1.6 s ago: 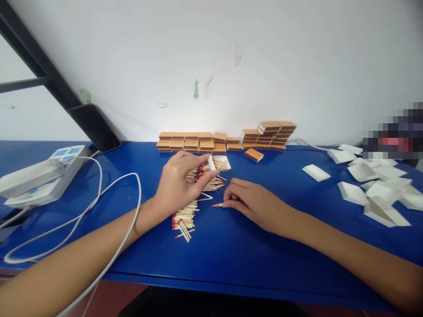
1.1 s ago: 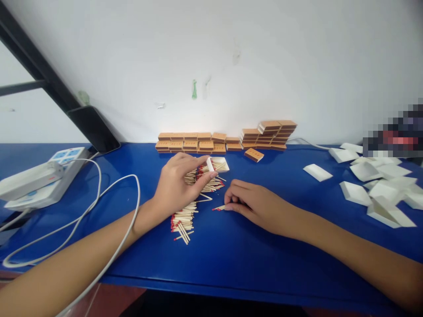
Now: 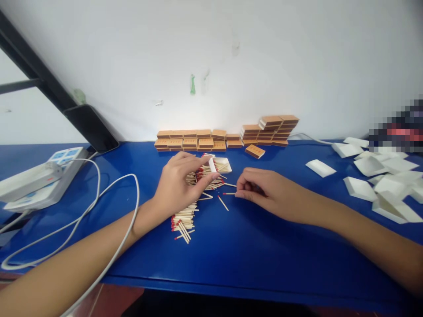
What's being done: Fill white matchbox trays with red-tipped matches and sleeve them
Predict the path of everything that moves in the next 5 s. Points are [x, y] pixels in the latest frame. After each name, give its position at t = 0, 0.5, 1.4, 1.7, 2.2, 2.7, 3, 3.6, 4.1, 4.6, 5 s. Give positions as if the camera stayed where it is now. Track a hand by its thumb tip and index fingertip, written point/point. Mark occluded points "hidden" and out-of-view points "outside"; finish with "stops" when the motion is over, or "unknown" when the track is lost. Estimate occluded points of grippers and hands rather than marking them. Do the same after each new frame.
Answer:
white matchbox tray: [221, 165] [222, 166] [221, 167] [220, 166] [220, 168] [220, 166] [219, 166] [225, 174] [232, 182] [218, 160] [214, 156]
small bunch of red-tipped matches: [229, 191] [224, 197] [229, 181] [232, 177] [227, 184] [229, 179] [238, 169] [231, 174] [233, 181] hidden hidden
left hand: [219, 175]/[215, 158] [221, 177]/[217, 161] [219, 177]/[216, 160] [220, 176]/[215, 158] [219, 176]/[214, 160] [219, 176]/[215, 160] [219, 175]/[214, 158] [223, 184]/[223, 167] [227, 191]/[230, 173] [216, 171]/[212, 157] [212, 165]/[208, 153]
right hand: [236, 192]/[242, 196] [225, 203]/[232, 201] [238, 183]/[242, 186] [241, 178]/[244, 183] [236, 186]/[239, 190] [239, 180]/[243, 184] [244, 172]/[248, 176] [243, 175]/[244, 178] [241, 177]/[241, 180] [234, 185]/[232, 186] [214, 197]/[216, 194]

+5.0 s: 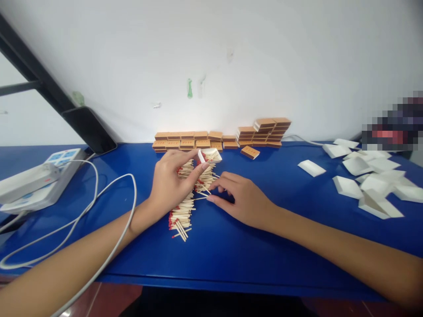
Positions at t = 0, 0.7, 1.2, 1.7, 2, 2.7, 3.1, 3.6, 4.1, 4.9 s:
white matchbox tray: [210, 156] [212, 161] [212, 159] [212, 160] [212, 161] [225, 173] [225, 171] [222, 168] stops
small bunch of red-tipped matches: [204, 195] [202, 197] [202, 198] [206, 202] [225, 181] [228, 162] [229, 168] [225, 167] hidden hidden
single red-tipped match: hidden hidden hidden hidden hidden hidden hidden [236, 174] [227, 170] [234, 170]
left hand: [209, 165]/[205, 154] [210, 168]/[206, 155] [209, 167]/[205, 154] [209, 168]/[205, 155] [210, 169]/[207, 156] [221, 183]/[222, 166] [220, 182]/[222, 163] [218, 179]/[218, 162] [214, 172]/[212, 158] [215, 175]/[214, 160]
right hand: [211, 196]/[213, 193] [211, 194]/[212, 198] [209, 196]/[211, 198] [215, 197]/[217, 200] [234, 178]/[236, 181] [243, 166]/[242, 168] [241, 168]/[239, 169] [245, 165]/[242, 164] [238, 171]/[236, 170] [237, 173]/[237, 176]

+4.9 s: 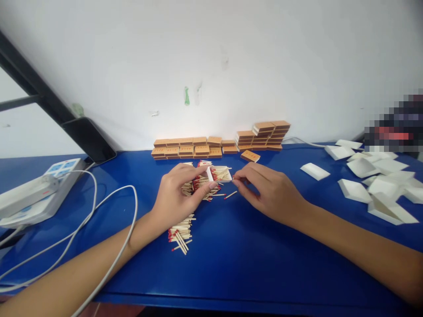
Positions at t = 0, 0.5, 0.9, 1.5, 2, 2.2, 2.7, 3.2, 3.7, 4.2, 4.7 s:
single red-tipped match: [234, 179] [238, 176] [240, 174] [237, 177] [225, 186] [222, 180] hidden hidden hidden hidden hidden
small bunch of red-tipped matches: hidden hidden hidden hidden hidden [230, 195] [222, 202] [227, 198] [228, 194] [228, 189] [243, 159]
right hand: [238, 182]/[237, 184] [243, 178]/[242, 180] [244, 177]/[242, 178] [244, 181]/[245, 185] [240, 186]/[235, 188] [238, 187]/[228, 185] [231, 200]/[225, 203] [234, 197]/[230, 200] [235, 195]/[240, 198] [237, 188]/[239, 192] [249, 162]/[249, 165]

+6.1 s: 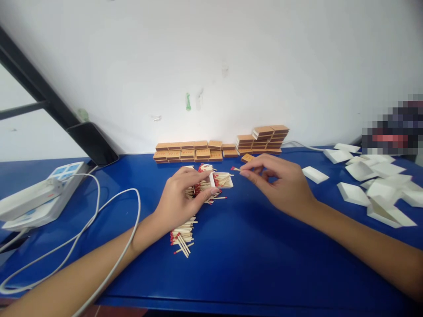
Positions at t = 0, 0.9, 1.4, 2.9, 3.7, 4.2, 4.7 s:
white matchbox tray: [221, 180] [228, 186] [228, 188] [228, 180] [216, 166] stops
small bunch of red-tipped matches: [237, 170] [229, 182] [229, 185] [233, 170] hidden hidden hidden
left hand: [218, 190]/[217, 173] [224, 196]/[225, 178] [224, 198]/[225, 180] [221, 189]/[220, 175] [212, 177]/[209, 165] stops
right hand: [244, 172]/[243, 174] [241, 183]/[235, 183] [239, 188]/[237, 187] [245, 176]/[240, 176] [240, 182]/[237, 184] [227, 203]/[230, 207] [214, 204]/[215, 207]

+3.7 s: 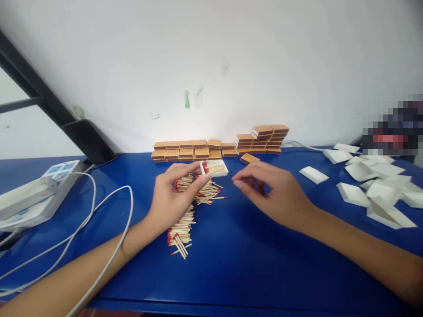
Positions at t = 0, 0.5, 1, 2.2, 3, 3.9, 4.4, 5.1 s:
white matchbox tray: [214, 167] [211, 167] [214, 168] [215, 175] [217, 175] stops
small bunch of red-tipped matches: hidden hidden [205, 205] [227, 199] stops
left hand: [210, 179]/[207, 166] [208, 176]/[205, 163] [209, 177]/[207, 165] [211, 182]/[209, 170] [213, 184]/[211, 170] [215, 185]/[213, 171] [216, 187]/[214, 172] [216, 189]/[215, 173]
right hand: [239, 184]/[235, 186] [226, 205]/[229, 209] [212, 206]/[213, 209] [233, 196]/[239, 201] [231, 199]/[240, 204] [233, 197]/[241, 200] stops

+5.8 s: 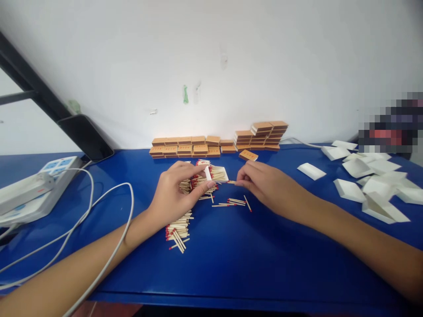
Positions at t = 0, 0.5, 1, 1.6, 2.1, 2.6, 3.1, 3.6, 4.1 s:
white matchbox tray: [217, 173] [212, 171] [211, 170] [213, 171] [213, 174] [214, 176] [224, 183] [222, 180] [214, 172]
small bunch of red-tipped matches: [231, 182] [233, 183] [250, 168] [247, 175] [246, 177] [238, 172] [226, 183] [224, 180] hidden
left hand: [214, 184]/[211, 169] [210, 179]/[206, 165] [210, 179]/[206, 167] [211, 181]/[208, 167] [212, 183]/[209, 169] [212, 184]/[210, 170] [220, 195]/[222, 175] [218, 191]/[218, 174] [210, 180]/[208, 166]
right hand: [238, 181]/[241, 186] [238, 180]/[243, 185] [255, 168]/[261, 174] [250, 177]/[256, 183] [249, 176]/[253, 177] [245, 172]/[247, 177] [234, 186]/[236, 190] [235, 186]/[233, 189] [285, 143]/[287, 147]

